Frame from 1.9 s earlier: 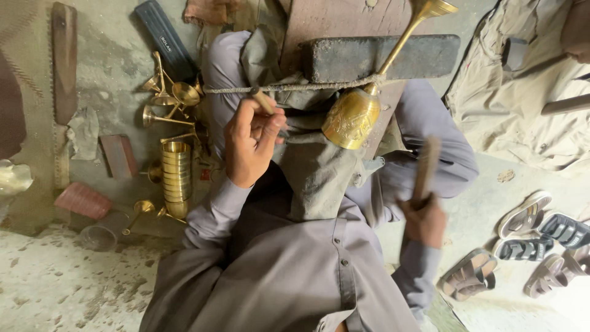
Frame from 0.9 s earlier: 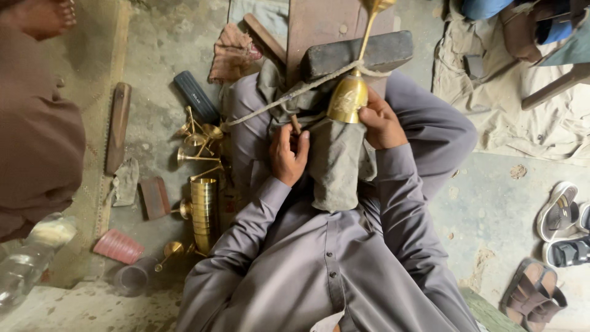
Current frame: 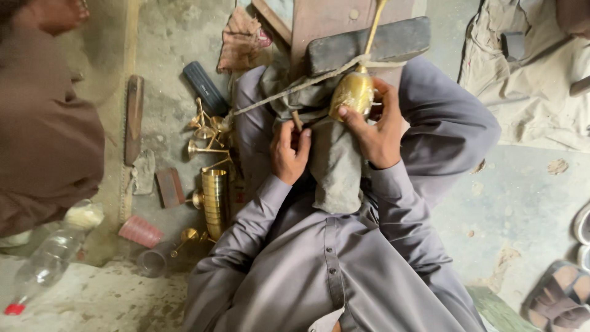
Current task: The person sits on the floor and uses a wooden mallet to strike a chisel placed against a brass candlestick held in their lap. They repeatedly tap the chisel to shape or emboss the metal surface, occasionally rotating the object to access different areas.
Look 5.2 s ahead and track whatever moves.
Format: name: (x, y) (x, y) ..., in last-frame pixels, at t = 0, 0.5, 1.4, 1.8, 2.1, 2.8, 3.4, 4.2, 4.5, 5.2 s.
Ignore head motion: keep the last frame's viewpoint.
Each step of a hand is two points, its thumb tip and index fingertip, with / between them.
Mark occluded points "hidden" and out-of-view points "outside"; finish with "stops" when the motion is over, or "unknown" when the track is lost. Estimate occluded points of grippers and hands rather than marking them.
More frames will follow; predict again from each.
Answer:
engraved brass goblet-shaped candlestick: (358, 82) (358, 89) (339, 98) stops
small metal chisel: (297, 122) (302, 111) (314, 59) (315, 53) (323, 52) (404, 56) (409, 64) (395, 62) (408, 22) (411, 29)
flat wooden mallet stick: hidden (438, 166) (404, 162) (493, 145) (525, 96) (470, 130) (476, 92) (458, 105) (439, 146) (430, 147)
left hand: (308, 131)/(299, 125) (311, 113)/(305, 103) (332, 68)/(316, 48) (334, 59)/(314, 45) (342, 59)/(325, 46) (394, 81)/(395, 53) (387, 82)/(403, 60) (389, 81)/(393, 55) (412, 49)/(406, 35) (421, 43)/(411, 31)
right hand: (342, 111)/(370, 82) (357, 118)/(376, 83) (381, 163)/(381, 158) (481, 177)/(519, 170) (480, 137)/(512, 132) (441, 152)/(466, 139) (445, 130)/(472, 99) (435, 139)/(456, 113) (411, 161)/(430, 156) (402, 162)/(425, 156)

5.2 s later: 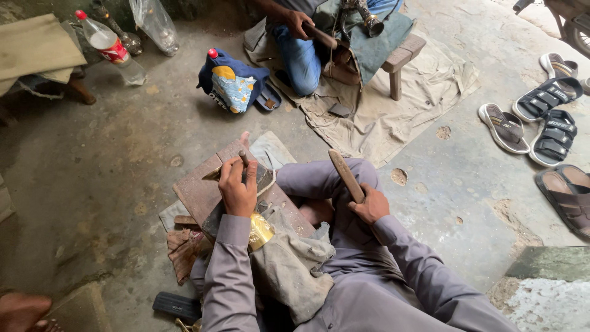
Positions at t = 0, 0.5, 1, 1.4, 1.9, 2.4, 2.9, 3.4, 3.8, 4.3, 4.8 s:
left hand: (255, 161)/(247, 161) (258, 157)/(249, 156) (260, 158)/(250, 156) (257, 161)/(249, 161) (257, 157)/(251, 157) (254, 155)/(248, 152) stops

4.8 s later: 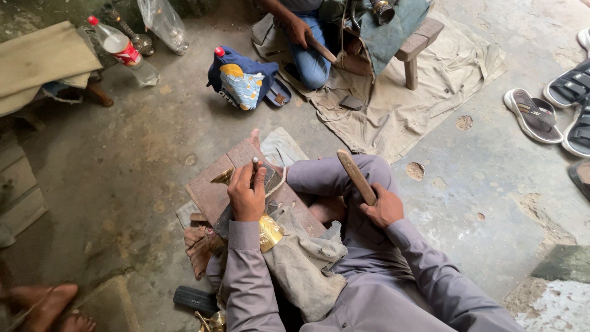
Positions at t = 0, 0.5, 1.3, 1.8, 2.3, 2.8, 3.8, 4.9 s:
small metal chisel: (254, 169) (255, 172) (259, 177) (260, 174) (226, 199) (230, 221) (260, 200) (255, 209)
flat wooden mallet stick: (359, 181) (360, 183) (364, 182) (363, 182) (365, 177) (359, 181) (296, 155) (280, 161)
left hand: (265, 167)/(259, 161) (264, 170)/(258, 165) (264, 179)/(268, 166) (267, 172)/(267, 162) (240, 198)/(234, 195) (246, 224)/(232, 218) (268, 213)/(255, 204) (266, 218)/(251, 209)
right hand: (364, 205)/(373, 187) (363, 209)/(373, 190) (366, 207)/(376, 188) (367, 207)/(376, 187) (365, 204)/(375, 185) (357, 203)/(359, 190) (319, 169)/(301, 158) (294, 155)/(277, 153)

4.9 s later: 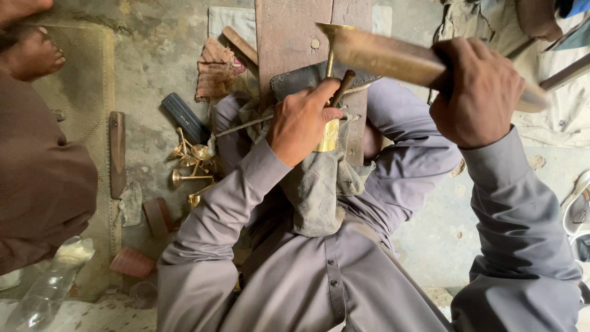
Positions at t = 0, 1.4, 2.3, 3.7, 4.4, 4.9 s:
small metal chisel: (340, 90) (358, 106) (354, 135) (369, 84) (352, 76) (367, 84)
flat wooden mallet stick: (429, 68) (466, 114) (402, 162) (463, 106) (454, 49) (448, 83)
left hand: (342, 111)/(336, 86) (348, 127)/(354, 100) (338, 128)/(369, 130) (359, 105)/(362, 83) (356, 98)/(350, 71) (360, 106)/(361, 85)
right hand: (449, 77)/(441, 55) (438, 159)/(456, 128) (405, 172)/(437, 154) (427, 143)/(461, 108) (459, 92)/(466, 44) (436, 129)/(448, 86)

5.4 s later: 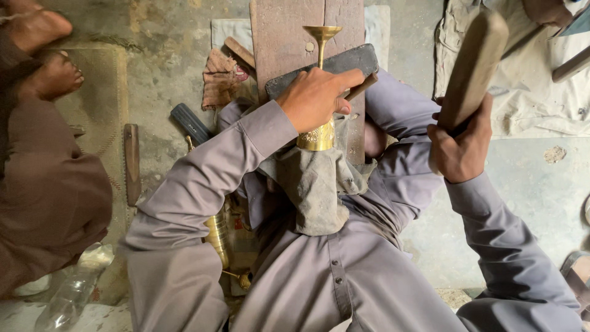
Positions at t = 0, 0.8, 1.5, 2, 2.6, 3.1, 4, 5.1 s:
small metal chisel: (360, 89) (345, 76) (337, 73) (310, 81) (336, 76) (348, 82) (285, 97) (331, 83)
flat wooden mallet stick: (466, 88) (463, 91) (438, 63) (408, 25) (442, 61) (433, 91) (369, 50) (440, 47)
left hand: (351, 108)/(353, 85) (344, 96)/(339, 69) (340, 94)/(330, 72) (325, 92)/(307, 85) (344, 94)/(334, 66) (343, 101)/(340, 75) (303, 103)/(289, 103) (337, 104)/(326, 77)
right hand: (437, 127)/(457, 95) (441, 131)/(456, 88) (457, 81)/(440, 36) (444, 40)/(421, 29) (470, 78)/(459, 52) (446, 110)/(446, 73) (428, 79)/(401, 30) (469, 74)/(444, 43)

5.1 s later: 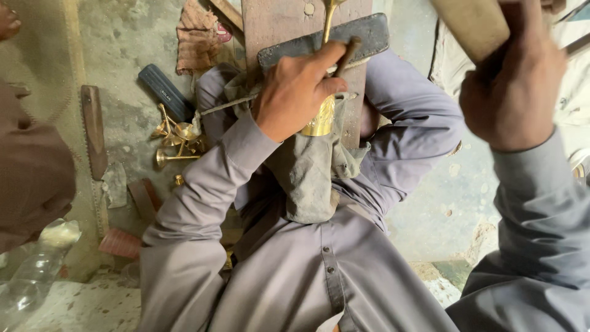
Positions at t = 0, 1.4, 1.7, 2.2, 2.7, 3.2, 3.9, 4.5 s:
small metal chisel: (345, 60) (314, 57) (308, 62) (309, 68) (309, 73) (310, 78) (349, 77) (310, 71)
flat wooden mallet stick: (479, 32) (486, 43) (385, 8) (343, 53) (354, 79) (412, 30) (458, 63) (458, 53)
left hand: (349, 86)/(340, 52) (326, 77)/(315, 49) (323, 81)/(307, 68) (313, 101)/(299, 98) (309, 103)/(296, 90) (325, 91)/(310, 85) (349, 96)/(341, 70) (327, 86)/(311, 72)
right hand: (504, 68)/(486, 29) (481, 81)/(500, 28) (475, 23)/outside (435, 73)/(399, 38) (439, 76)/(404, 41) (480, 56)/(450, 18) (485, 77)/(466, 48) (497, 84)/(485, 46)

